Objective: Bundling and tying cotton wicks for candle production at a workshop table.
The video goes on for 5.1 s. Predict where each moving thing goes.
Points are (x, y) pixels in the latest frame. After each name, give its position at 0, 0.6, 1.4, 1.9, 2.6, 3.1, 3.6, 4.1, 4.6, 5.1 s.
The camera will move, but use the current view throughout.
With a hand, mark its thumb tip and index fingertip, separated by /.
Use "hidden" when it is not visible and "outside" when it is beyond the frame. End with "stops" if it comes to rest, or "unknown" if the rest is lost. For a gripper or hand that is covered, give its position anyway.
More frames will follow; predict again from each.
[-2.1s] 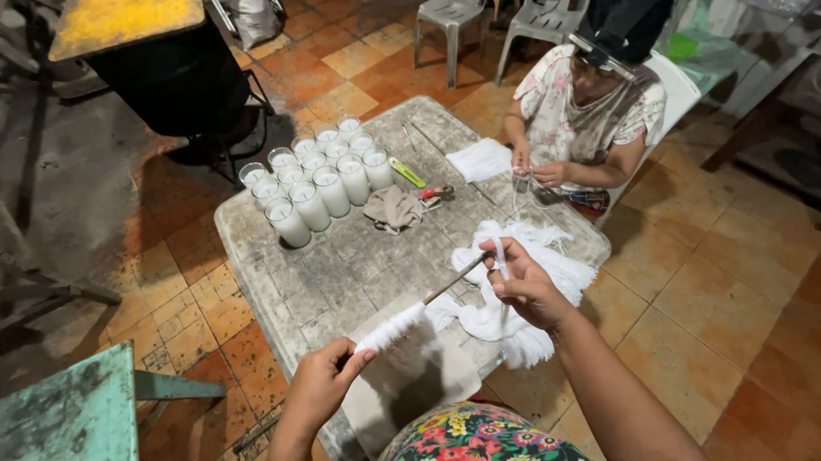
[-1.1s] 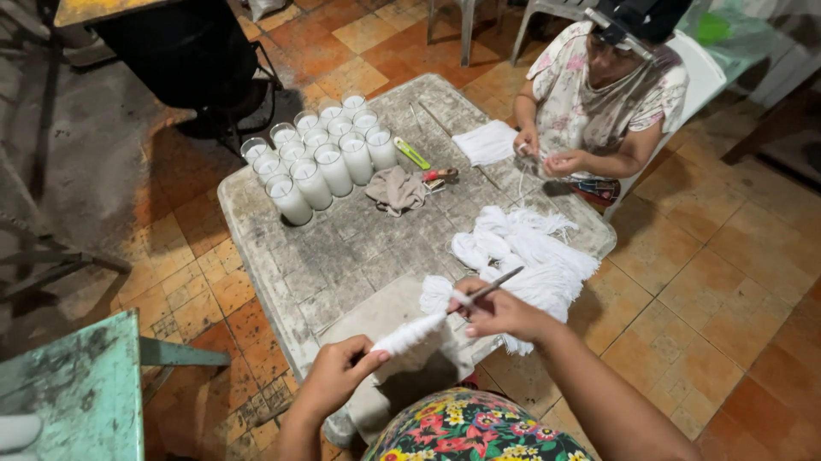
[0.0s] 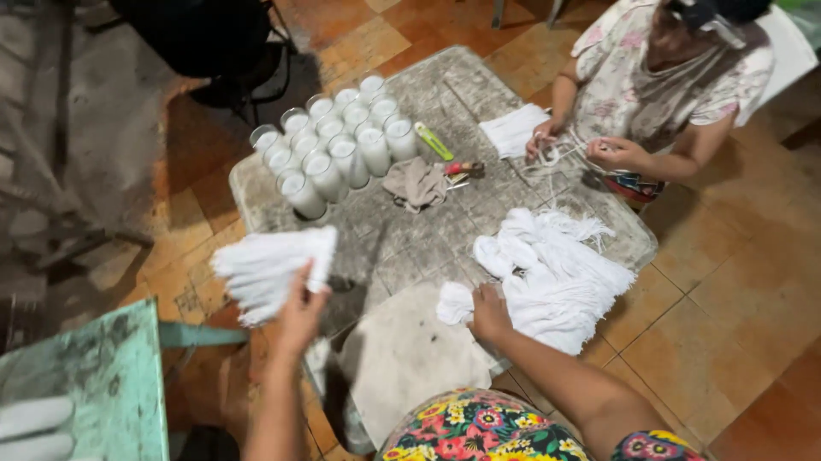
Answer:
metal rod strung with white wicks: (280, 266) (337, 280) (339, 271) stops
knotted skein of white cotton wicks: (462, 305) (504, 312) (510, 309) (454, 318) (462, 310) stops
loose white wick strands: hidden hidden (425, 285) (530, 290) (703, 299) (633, 246) (579, 229) (591, 235) (600, 229) (598, 233)
left hand: (323, 286)/(308, 260) (430, 280)/(428, 267) (330, 291)/(333, 282) (383, 323)/(387, 321) (695, 300)/(675, 267) (593, 284)/(593, 287) (563, 289)/(560, 284) (594, 291)/(588, 291) (601, 291)/(598, 290) (593, 308)/(586, 307)
right hand: (466, 323)/(473, 290) (503, 295)/(500, 294) (514, 316)/(516, 295) (439, 357)/(435, 303) (709, 326)/(710, 337) (668, 195)/(664, 201) (591, 167)/(588, 171) (581, 170)/(581, 175) (596, 159)/(597, 172) (599, 159)/(602, 163)

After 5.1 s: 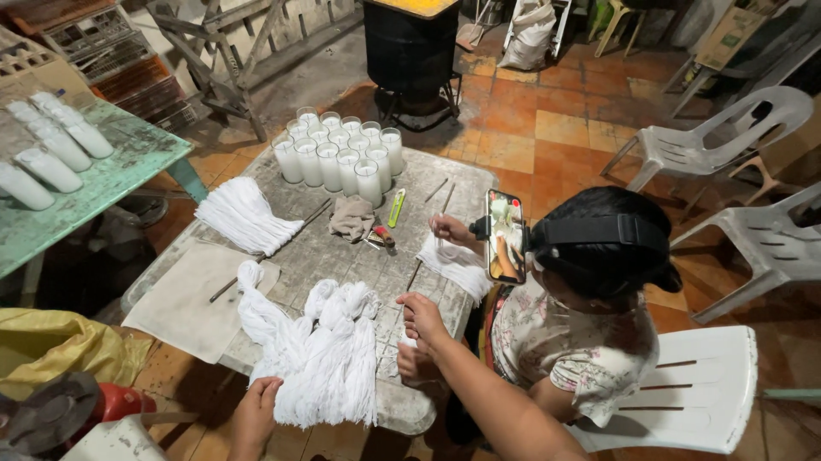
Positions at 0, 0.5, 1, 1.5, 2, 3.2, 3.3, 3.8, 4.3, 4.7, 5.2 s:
loose white wick strands: (344, 343) (337, 360) (329, 379) (186, 438) (155, 427) (227, 307) (228, 308) (230, 299) (225, 292) (220, 290) (241, 258)
left hand: (276, 382)/(282, 382) (318, 376)/(312, 357) (282, 409)/(292, 416) outside outside (169, 295)/(178, 301) (173, 287)/(181, 295) (179, 270)/(184, 272) (171, 279)/(174, 277) (173, 274)/(173, 273) (170, 257)/(168, 259)
right hand: (402, 297)/(401, 302) (355, 361)/(354, 362) (357, 346)/(357, 342) (298, 329)/(298, 331) (273, 350)/(271, 353) (292, 307)/(290, 307) (292, 306)/(291, 305) (305, 316)/(304, 316) (294, 311)/(294, 310) (285, 305)/(285, 303) (260, 254)/(266, 255)

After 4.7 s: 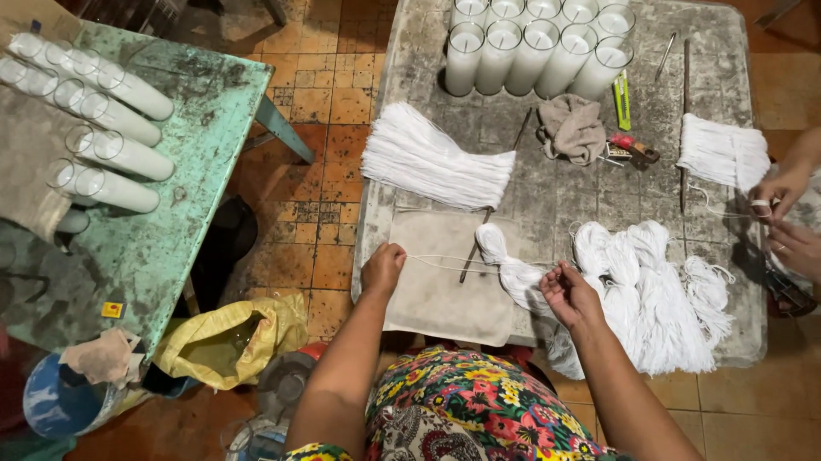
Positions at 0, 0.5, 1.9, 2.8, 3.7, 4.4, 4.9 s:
knotted skein of white cotton wicks: (521, 278) (521, 278) (521, 278) (521, 278) (521, 278) (525, 250) (513, 257)
loose white wick strands: (472, 264) (530, 232) (478, 229) (488, 228) (550, 254) hidden hidden
left hand: (406, 258)/(404, 256) (398, 241)/(393, 243) (474, 232)/(475, 228) (482, 231)/(480, 224) (463, 262)/(463, 257) (446, 269)/(448, 262) (504, 245)/(508, 237)
right hand: (562, 264)/(559, 262) (593, 230)/(599, 230) (486, 233)/(484, 235) (509, 219)/(505, 226) (732, 193)/(722, 174) (514, 245)/(525, 235) (547, 239)/(515, 243)

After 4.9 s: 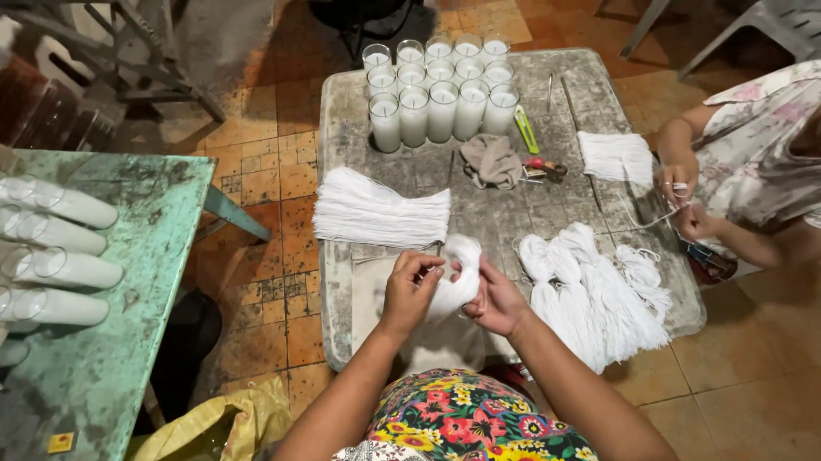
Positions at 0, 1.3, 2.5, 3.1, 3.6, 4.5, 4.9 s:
knotted skein of white cotton wicks: (457, 279) (472, 284) (522, 272) stops
left hand: (440, 268)/(441, 260) (419, 271)/(415, 269) (436, 292)/(439, 276) (354, 292)/(353, 297) (368, 308)/(366, 304) (364, 298)/(360, 300) (386, 282)/(391, 281)
right hand: (478, 256)/(453, 265) (486, 282)/(481, 293) (424, 310)/(421, 309) (507, 289)/(502, 289) (511, 285)/(506, 284) (514, 274)/(513, 274) (469, 277)/(472, 271)

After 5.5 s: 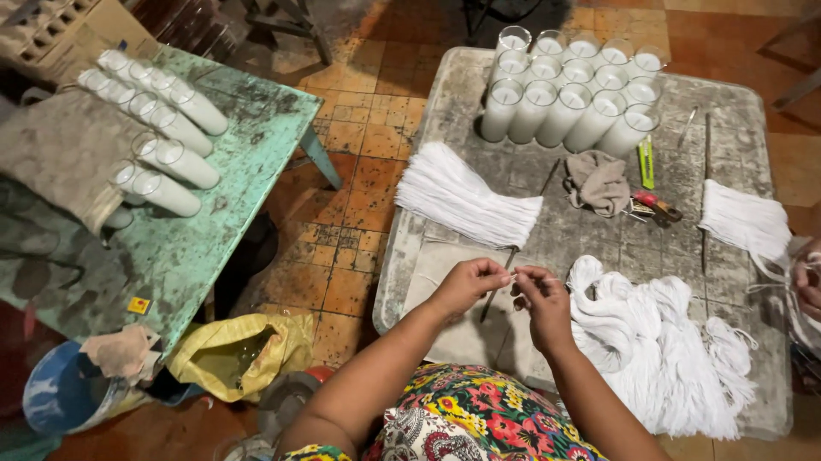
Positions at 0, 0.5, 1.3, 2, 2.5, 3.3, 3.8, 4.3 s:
knotted skein of white cotton wicks: (600, 311) (600, 311) (600, 311) (600, 311) (600, 311) (588, 294) (577, 298) (565, 294)
loose white wick strands: (514, 277) (509, 271) (519, 271) (523, 290) (564, 310) hidden hidden hidden
left hand: (513, 281)/(510, 274) (504, 269)/(500, 261) (516, 271)/(513, 266) (525, 287)/(527, 284) (493, 310)/(491, 311) (467, 323)/(466, 322) (515, 275)/(515, 270) (540, 274)/(542, 268)
right hand: (519, 275)/(514, 274) (511, 276)/(512, 274) (522, 270)/(523, 269) (497, 312)/(494, 283) (774, 282)/(754, 263) (570, 291)/(577, 289) (560, 304)/(563, 301) (544, 319)/(550, 314)

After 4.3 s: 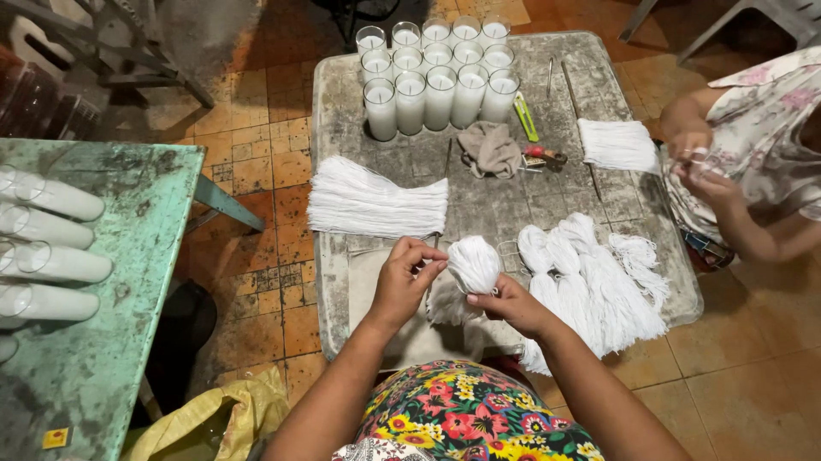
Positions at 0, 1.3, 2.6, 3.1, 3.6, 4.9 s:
knotted skein of white cotton wicks: (472, 271) (550, 253) (519, 265) stops
loose white wick strands: hidden (301, 249) (429, 297) (433, 298) (447, 297) (447, 275)
left hand: (444, 261)/(444, 255) (196, 258)/(185, 261) (337, 288)/(334, 288) (347, 305)/(346, 303) (377, 300)/(374, 299) (354, 297)/(350, 299)
right hand: (469, 299)/(473, 292) (558, 271)/(563, 261) (493, 283)/(492, 283) (506, 280)/(508, 280) (518, 273)/(518, 272) (525, 252)/(545, 233)

